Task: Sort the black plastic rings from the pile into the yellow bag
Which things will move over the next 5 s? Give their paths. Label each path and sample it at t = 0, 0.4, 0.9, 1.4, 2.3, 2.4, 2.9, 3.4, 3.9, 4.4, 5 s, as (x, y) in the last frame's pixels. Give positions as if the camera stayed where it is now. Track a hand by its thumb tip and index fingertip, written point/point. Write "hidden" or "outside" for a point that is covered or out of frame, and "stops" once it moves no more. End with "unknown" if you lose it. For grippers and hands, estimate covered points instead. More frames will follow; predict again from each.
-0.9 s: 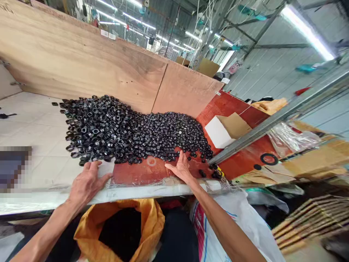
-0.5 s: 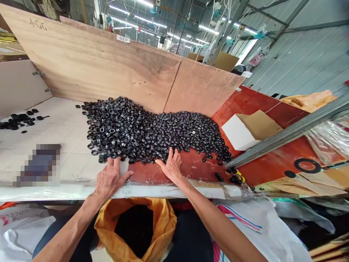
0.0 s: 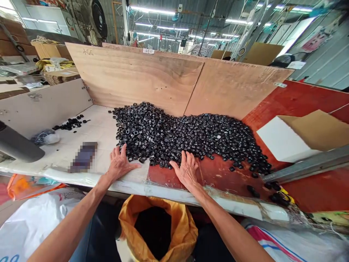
left hand: (139, 164)/(125, 145) (157, 172)/(142, 151) (160, 178)/(154, 165) (159, 176)/(160, 169) (156, 174)/(157, 170) (156, 175)/(157, 170) (161, 178)/(158, 172) (159, 176)/(159, 169) (156, 175)/(157, 170) stops
right hand: (172, 161)/(182, 151) (167, 159)/(176, 151) (177, 162)/(178, 156) (173, 175)/(172, 174) (165, 174)/(163, 170) (163, 174)/(161, 171) (162, 172)/(161, 171) (162, 171)/(160, 169) (160, 170)/(157, 163) (160, 170)/(163, 177) (160, 173)/(163, 175)

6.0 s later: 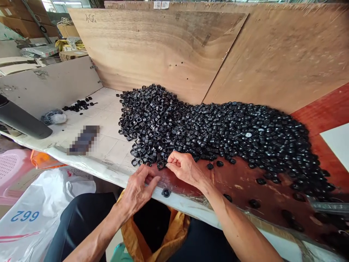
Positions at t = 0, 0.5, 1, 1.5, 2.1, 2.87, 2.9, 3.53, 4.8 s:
black plastic ring: (166, 192) (166, 192) (164, 204) hidden hidden hidden hidden hidden hidden
black plastic ring: hidden (160, 171) (155, 172) (154, 172) (155, 170) (155, 171) (155, 171) (155, 171) (152, 167)
left hand: (156, 177)/(155, 180) (161, 172)/(162, 168) (154, 174)/(157, 169) (153, 175)/(154, 169) (155, 174)/(154, 168) (155, 175)/(153, 170) (155, 175)/(153, 171) (154, 175)/(153, 170) (151, 174)/(153, 167)
right hand: (170, 164)/(172, 167) (171, 169)/(171, 167) (169, 194)/(167, 191) (166, 170)/(164, 169) (160, 171)/(158, 164) (156, 172)/(156, 171) (156, 172)/(156, 171) (157, 172)/(155, 170) (149, 175)/(161, 180)

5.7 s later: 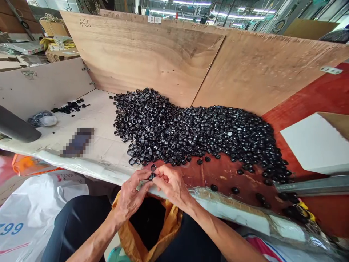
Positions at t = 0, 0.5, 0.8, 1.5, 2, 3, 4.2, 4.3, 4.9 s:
black plastic ring: (153, 167) (153, 167) (153, 167) (158, 172) (161, 175) (157, 167) (159, 170) (159, 170) (158, 167)
left hand: (149, 182)/(150, 177) (148, 175)/(148, 174) (151, 174)/(153, 166) (162, 173)/(162, 166) (158, 179)/(162, 173) (158, 170)/(156, 165) (158, 174)/(160, 168) (158, 173)/(160, 167) (157, 171)/(157, 166)
right hand: (154, 180)/(154, 178) (178, 172)/(177, 167) (171, 170)/(169, 166) (174, 164)/(176, 163) (168, 177)/(164, 172) (162, 167)/(157, 166) (161, 165)/(161, 173) (161, 165)/(160, 170) (163, 163)/(166, 174)

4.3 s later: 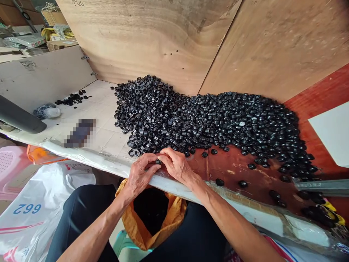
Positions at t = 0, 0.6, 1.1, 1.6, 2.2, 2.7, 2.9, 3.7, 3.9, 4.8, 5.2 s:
black plastic ring: (158, 162) (157, 159) (156, 161) (153, 186) hidden hidden hidden hidden hidden hidden hidden
black plastic ring: hidden hidden hidden hidden (148, 161) (151, 162) (155, 162) (156, 164) (156, 162) stops
left hand: (158, 165)/(160, 159) (156, 163)/(157, 158) (156, 164)/(157, 160) (153, 188)/(154, 183) (149, 161)/(151, 160) (150, 164)/(152, 160) (153, 167)/(154, 159) (155, 166)/(158, 161) (155, 166)/(157, 161) (154, 166)/(155, 161) (152, 165)/(153, 161)
right hand: (161, 156)/(160, 162) (163, 155)/(166, 167) (160, 161)/(160, 164) (161, 176)/(165, 182) (168, 155)/(166, 154) (161, 161)/(159, 157) (163, 161)/(155, 160) (161, 162)/(159, 161) (161, 162)/(160, 166) (159, 163)/(160, 165) (159, 164)/(159, 164)

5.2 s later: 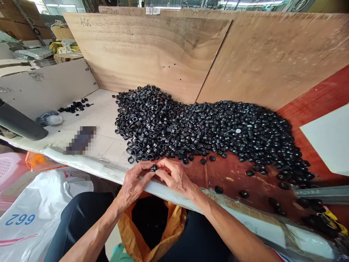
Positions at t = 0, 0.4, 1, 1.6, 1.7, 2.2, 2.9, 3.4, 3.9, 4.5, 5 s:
black plastic ring: (154, 168) (154, 185) hidden hidden hidden hidden hidden hidden hidden hidden hidden
black plastic ring: hidden hidden hidden (150, 164) (150, 163) (153, 164) (156, 167) stops
left hand: (152, 172)/(152, 168) (151, 188)/(155, 183) (148, 161)/(152, 158) (151, 166)/(153, 163) (151, 166)/(152, 160) (153, 169)/(154, 161) (155, 170)/(154, 163) (154, 171)/(155, 168) (155, 171)/(156, 168) (154, 170)/(154, 167) (154, 169)/(153, 166)
right hand: (158, 171)/(158, 171) (157, 183)/(160, 184) (163, 168)/(160, 166) (161, 166)/(162, 162) (161, 166)/(161, 162) (160, 169)/(161, 170) (160, 168)/(157, 165) (161, 168)/(158, 167) (159, 165)/(161, 169) (159, 168)/(157, 168) (160, 168)/(157, 166)

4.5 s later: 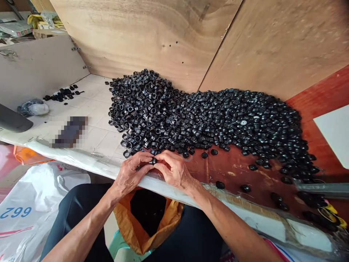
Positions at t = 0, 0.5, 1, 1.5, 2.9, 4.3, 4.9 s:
right hand: (157, 163)/(155, 164) (158, 164)/(154, 161) (157, 162)/(156, 160) (156, 162)/(157, 155) (157, 162)/(156, 163) (155, 162)/(155, 160) (157, 160)/(160, 170)

